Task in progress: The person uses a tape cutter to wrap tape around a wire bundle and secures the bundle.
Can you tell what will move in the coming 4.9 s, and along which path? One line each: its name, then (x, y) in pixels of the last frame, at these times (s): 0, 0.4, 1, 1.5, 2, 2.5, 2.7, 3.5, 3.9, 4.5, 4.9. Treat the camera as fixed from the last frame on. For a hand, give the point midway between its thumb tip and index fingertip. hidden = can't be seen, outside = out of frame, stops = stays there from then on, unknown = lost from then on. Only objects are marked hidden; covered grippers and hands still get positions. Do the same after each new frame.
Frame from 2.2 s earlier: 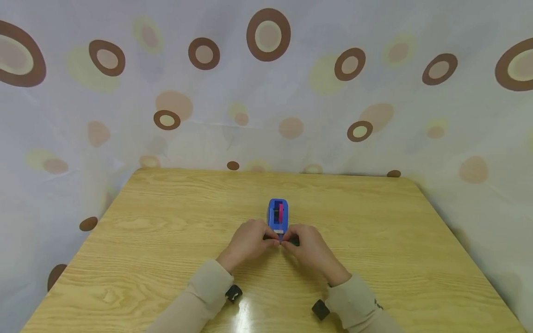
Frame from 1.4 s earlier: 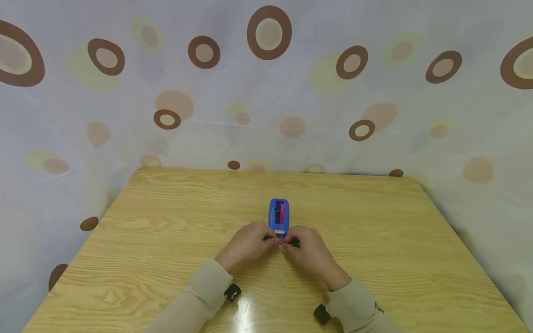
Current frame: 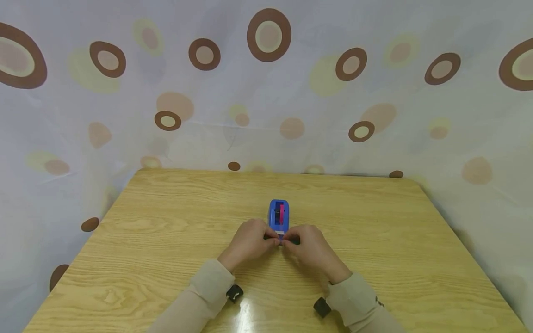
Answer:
left hand: (286, 238) (285, 238) (285, 236) (286, 234) (284, 230) (283, 221) (282, 220) (282, 227) stops

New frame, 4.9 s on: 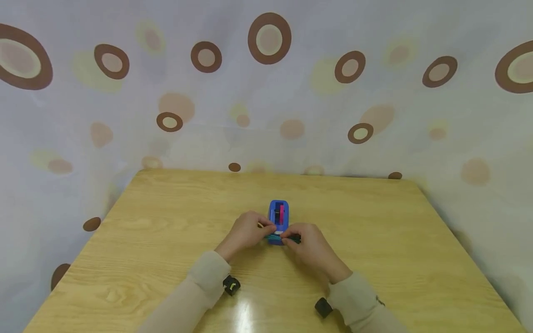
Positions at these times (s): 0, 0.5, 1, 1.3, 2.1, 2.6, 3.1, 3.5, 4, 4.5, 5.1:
green wire bundle: (280, 238) (279, 225) (278, 220) (278, 215) (279, 211) (279, 211) (281, 214) stops
left hand: (281, 225) (280, 213) (283, 213) (284, 211) (285, 211) (284, 210) (286, 213) (287, 215) (286, 216) (284, 215) (286, 219)
right hand: (287, 237) (286, 226) (285, 221) (285, 216) (286, 209) (284, 211) (287, 212) (288, 212) (287, 215) stops

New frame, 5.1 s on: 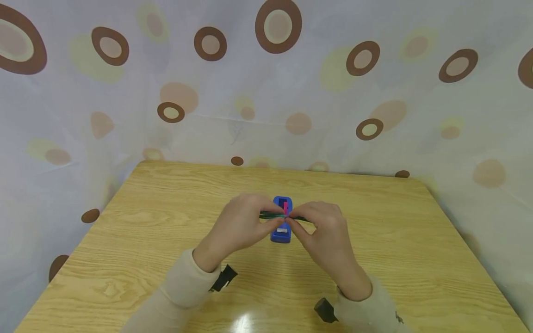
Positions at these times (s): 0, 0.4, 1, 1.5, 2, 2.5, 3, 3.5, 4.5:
green wire bundle: (286, 216) (285, 218) (286, 220) (287, 223) (287, 223) (287, 222) (287, 221) (286, 223) (289, 227)

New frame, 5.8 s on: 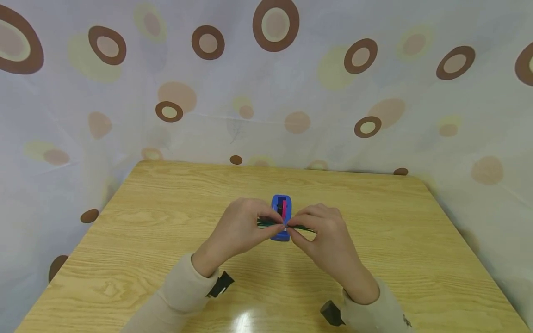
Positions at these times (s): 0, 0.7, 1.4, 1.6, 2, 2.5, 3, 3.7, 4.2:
green wire bundle: (286, 225) (286, 227) (287, 227) (286, 229) (285, 232) (281, 244) (279, 268) (275, 298) (275, 306)
left hand: (289, 225) (289, 227) (282, 226) (278, 226) (272, 230) (265, 242) (263, 264) (259, 292) (258, 299)
right hand: (293, 227) (295, 229) (302, 229) (304, 233) (312, 235) (310, 245) (306, 270) (299, 298) (299, 305)

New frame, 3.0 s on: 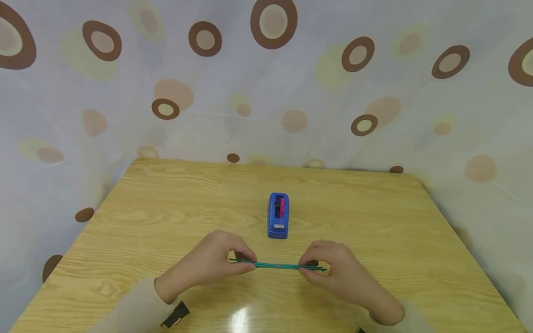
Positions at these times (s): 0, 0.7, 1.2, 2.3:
green wire bundle: (277, 265) (273, 295) (273, 303) (271, 305)
left hand: (262, 262) (257, 289) (257, 297) (255, 265)
right hand: (304, 267) (297, 295) (297, 302) (308, 271)

